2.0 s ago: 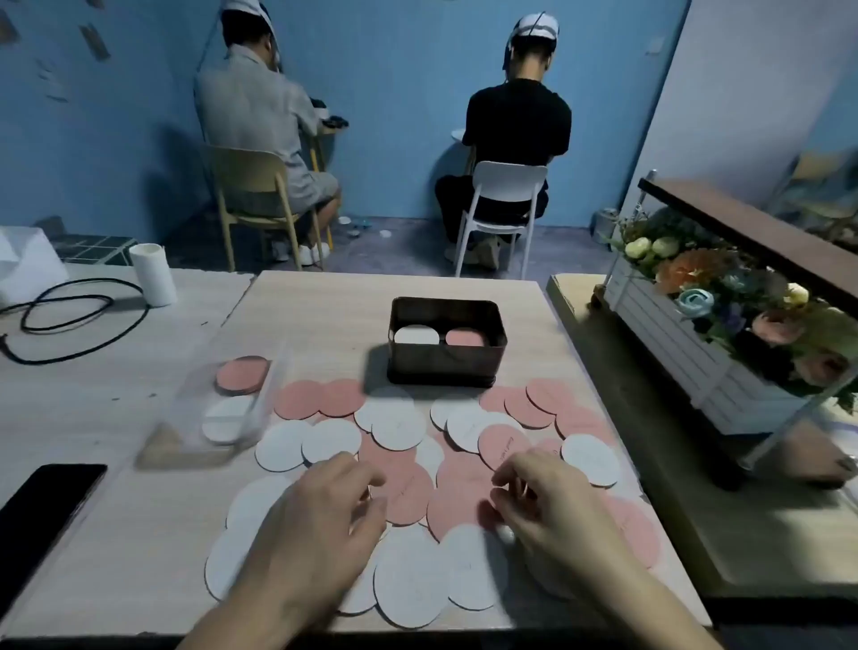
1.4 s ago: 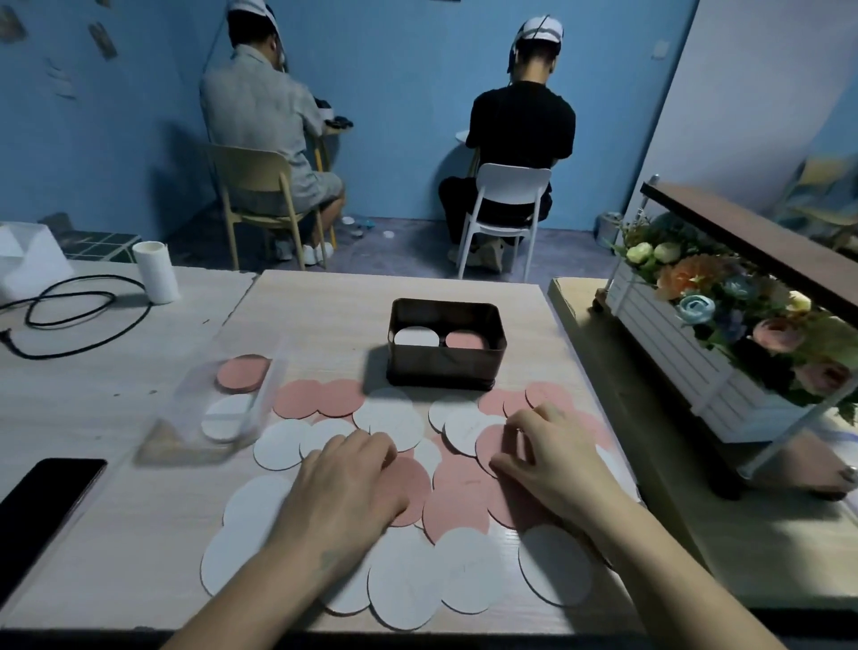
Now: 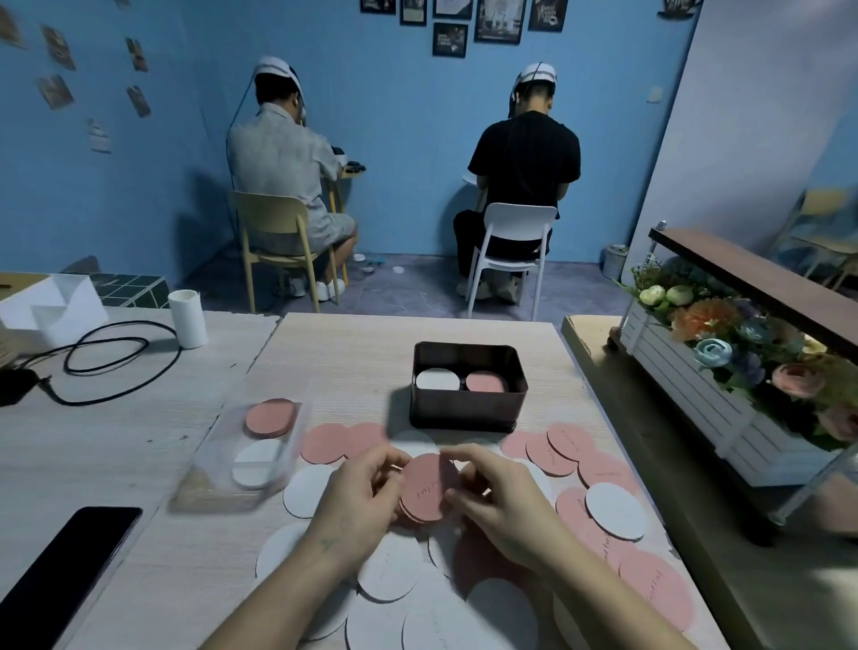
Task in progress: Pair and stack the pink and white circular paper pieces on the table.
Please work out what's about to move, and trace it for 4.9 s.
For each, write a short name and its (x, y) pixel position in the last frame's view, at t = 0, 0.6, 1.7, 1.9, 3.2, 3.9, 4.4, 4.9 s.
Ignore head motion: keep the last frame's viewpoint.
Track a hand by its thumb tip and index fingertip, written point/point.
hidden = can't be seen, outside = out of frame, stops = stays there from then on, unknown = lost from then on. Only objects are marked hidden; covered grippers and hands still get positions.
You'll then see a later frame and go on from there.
stack of pink and white paper circles: (429, 488) (472, 475) (445, 474) (450, 480) (476, 478) (449, 465) (452, 481) (449, 476)
white paper circle: hidden (417, 469) (439, 472) hidden hidden hidden hidden hidden
pink paper circle: hidden (420, 512) (420, 512) (420, 512) (420, 475) (445, 464) hidden hidden
left hand: (396, 474)/(416, 474) (422, 477)/(401, 468) (429, 459)/(427, 452) (426, 478)/(435, 465) (414, 472)/(410, 480) (431, 498)/(447, 483) (434, 519)/(442, 455) (395, 522)/(403, 478)
right hand: (450, 492)/(440, 455) (492, 474)/(480, 455) (463, 478)/(450, 444) (466, 473)/(450, 442) (493, 476)/(483, 445) (473, 465)/(461, 434) (469, 479)/(458, 438) (468, 484)/(456, 438)

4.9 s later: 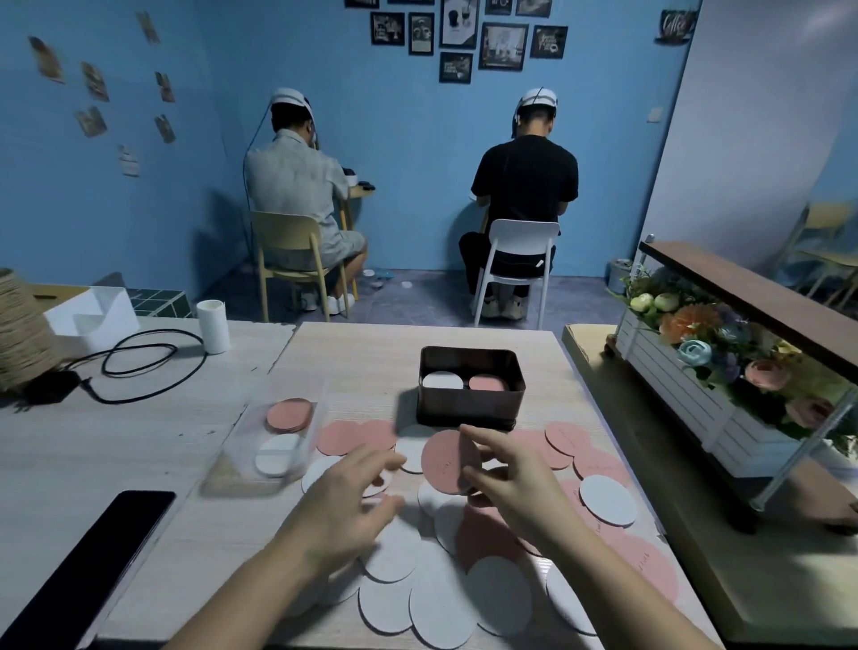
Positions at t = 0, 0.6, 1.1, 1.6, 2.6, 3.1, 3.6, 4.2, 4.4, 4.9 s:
stack of pink and white paper circles: (450, 461) (450, 473) (445, 469) (441, 469) (456, 474) (444, 482) (442, 487) (452, 488) stops
white paper circle: hidden (408, 495) (438, 468) hidden hidden hidden hidden hidden hidden hidden
white paper circle: hidden hidden hidden hidden (371, 524) (428, 486) hidden hidden hidden hidden
left hand: (403, 501)/(409, 463) (397, 484)/(402, 476) (437, 464)/(432, 454) (431, 476)/(432, 448) (384, 544)/(391, 496) (430, 463)/(426, 460) (445, 465)/(418, 460) (350, 523)/(349, 524) (353, 518)/(352, 527) (367, 551)/(361, 516)
right hand: (469, 471)/(458, 428) (469, 483)/(455, 439) (463, 481)/(453, 434) (440, 506)/(445, 422) (450, 511)/(460, 436) (444, 521)/(449, 442) (432, 527)/(444, 441) (451, 530)/(457, 450) (447, 533)/(451, 448) (454, 528)/(459, 456)

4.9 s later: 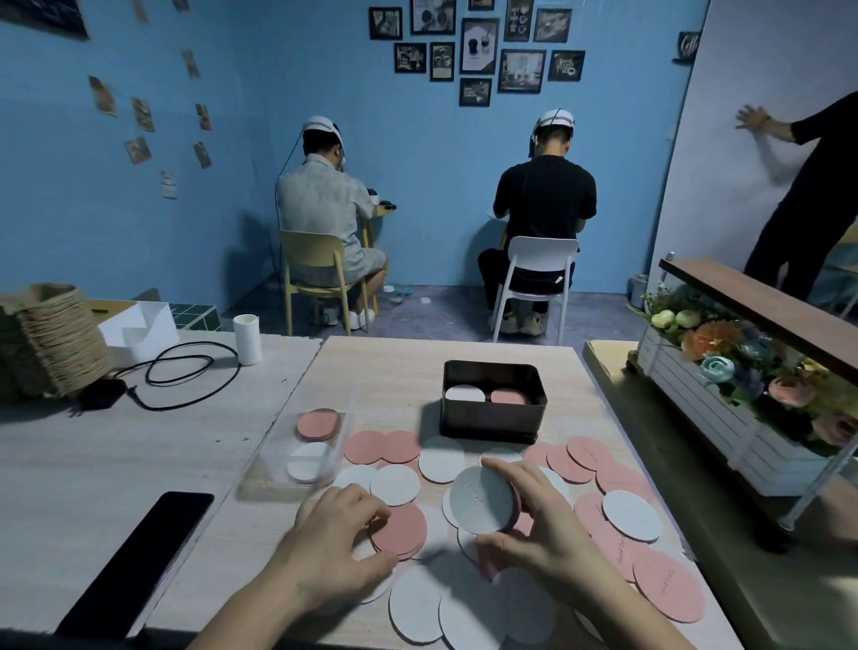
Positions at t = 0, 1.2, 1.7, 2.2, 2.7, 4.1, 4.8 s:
stack of pink and white paper circles: (483, 500) (476, 501) (468, 500) (461, 518) (458, 530) (475, 506) (455, 510)
pink paper circle: (398, 528) (465, 501) hidden hidden hidden hidden hidden
left hand: (396, 555)/(390, 522) (477, 542)/(479, 470) (468, 541)/(474, 484) (445, 549)/(471, 508) (449, 566)/(436, 542) (457, 528)/(441, 465) (468, 549)/(449, 477)
right hand: (479, 536)/(484, 465) (469, 537)/(483, 459) (475, 532)/(467, 472) (475, 545)/(460, 510) (461, 573)/(462, 527) (470, 540)/(473, 498) (451, 541)/(460, 467)

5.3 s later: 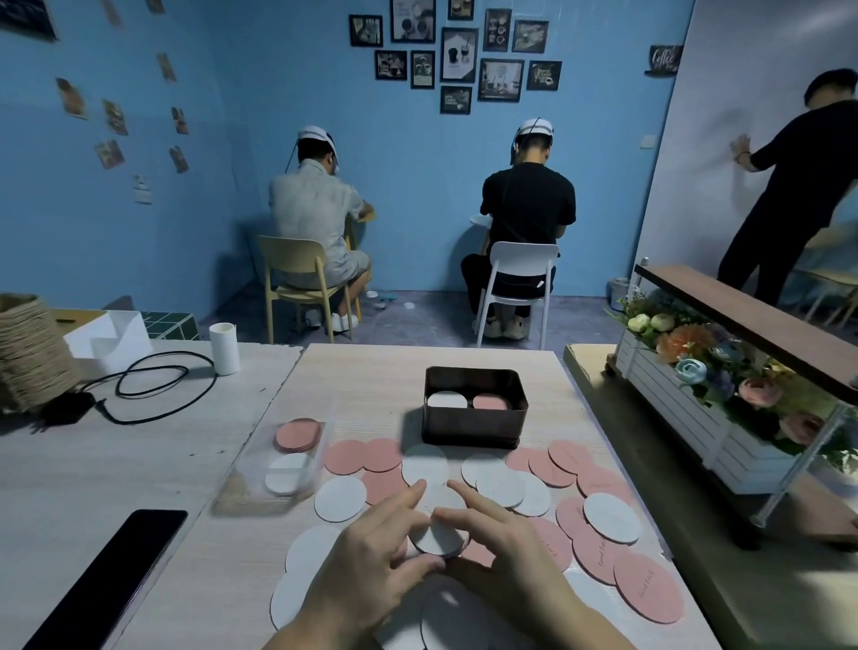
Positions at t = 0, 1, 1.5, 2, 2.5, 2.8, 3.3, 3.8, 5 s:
stack of pink and white paper circles: (438, 523) (455, 519) (455, 510) (448, 512) (447, 513) (448, 508) (445, 526) (446, 506) (458, 506)
pink paper circle: hidden (380, 542) (419, 507) (444, 509) hidden hidden hidden hidden hidden
left hand: (439, 562)/(425, 535) (408, 557)/(387, 517) (437, 541)/(432, 472) (463, 549)/(459, 484) (466, 562)/(448, 474) (453, 551)/(441, 473) (447, 580)/(448, 486) (426, 519)/(422, 490) (430, 536)/(419, 466)
right hand: (437, 559)/(436, 516) (448, 554)/(459, 533) (453, 551)/(458, 522) (444, 550)/(464, 507) (453, 552)/(447, 506) (438, 546)/(447, 499) (446, 565)/(444, 518) (441, 541)/(448, 500) (454, 539)/(461, 498)

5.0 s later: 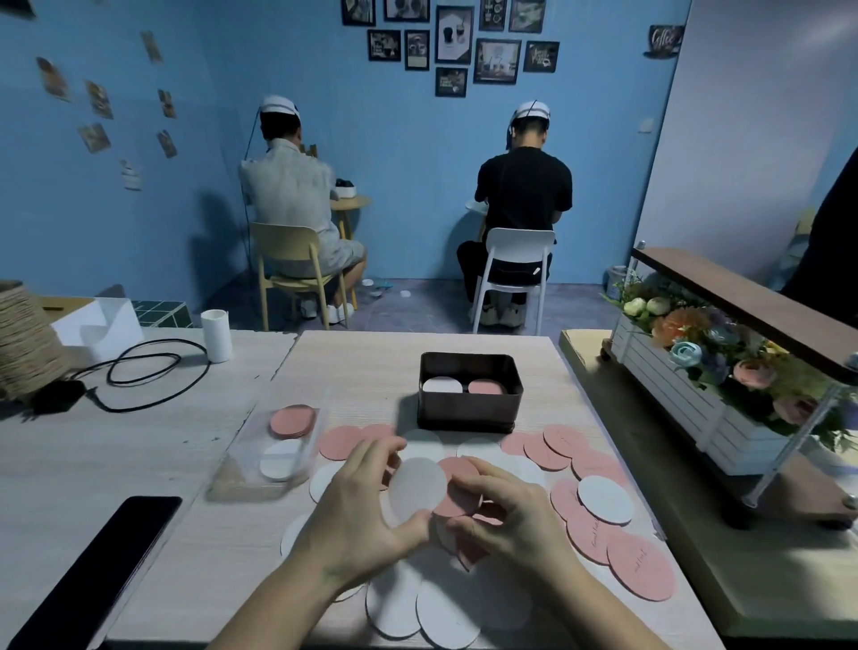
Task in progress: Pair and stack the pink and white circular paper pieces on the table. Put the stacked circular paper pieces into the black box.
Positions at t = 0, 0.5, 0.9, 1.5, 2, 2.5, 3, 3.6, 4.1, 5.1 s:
stack of pink and white paper circles: (453, 488) (443, 494) (454, 489) (432, 487) (430, 492) (436, 494) (447, 486) (449, 474) (444, 434) (445, 362)
white paper circle: (417, 489) (439, 494) hidden hidden hidden hidden hidden hidden hidden hidden
white paper circle: hidden hidden (343, 568) (343, 568) (334, 568) (423, 495) hidden hidden hidden hidden
left hand: (425, 517)/(413, 449) (453, 520)/(448, 464) (384, 511)/(384, 492) (367, 589)/(352, 542) (347, 595)/(346, 538) (440, 525)/(440, 464) (466, 533)/(446, 446) (429, 510)/(448, 451) (439, 460)/(446, 411) (407, 364)/(420, 367)
right hand: (448, 520)/(455, 480) (447, 532)/(457, 465) (463, 517)/(465, 469) (427, 523)/(436, 464) (425, 528)/(434, 470) (437, 526)/(438, 487) (445, 527)/(461, 491) (452, 503)/(456, 468) (446, 466)/(447, 431) (456, 382)/(454, 365)

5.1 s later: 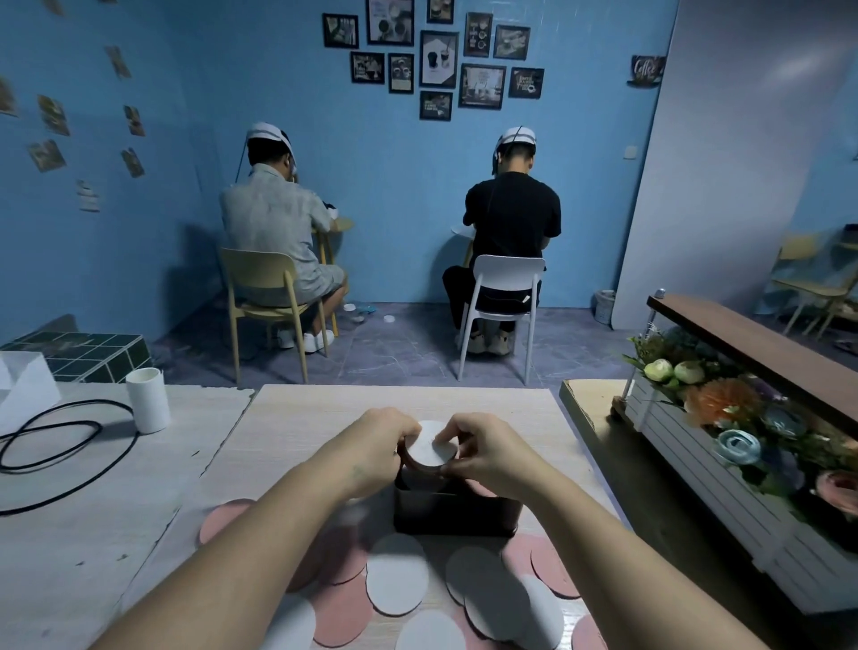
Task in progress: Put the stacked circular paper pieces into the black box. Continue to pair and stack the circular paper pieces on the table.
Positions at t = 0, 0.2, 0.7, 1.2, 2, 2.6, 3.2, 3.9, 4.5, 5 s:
stack of pink and white paper circles: (429, 446) (429, 453) (423, 465) stops
left hand: (380, 452)/(397, 455) (387, 456)/(403, 464) (381, 464)/(412, 457) (402, 462)/(414, 458) (381, 501)/(393, 506) outside outside outside outside outside
right hand: (443, 473)/(441, 449) (442, 473)/(439, 453) (451, 470)/(434, 463) (459, 471)/(451, 478) (470, 510)/(456, 507) outside outside outside outside outside/(432, 625)

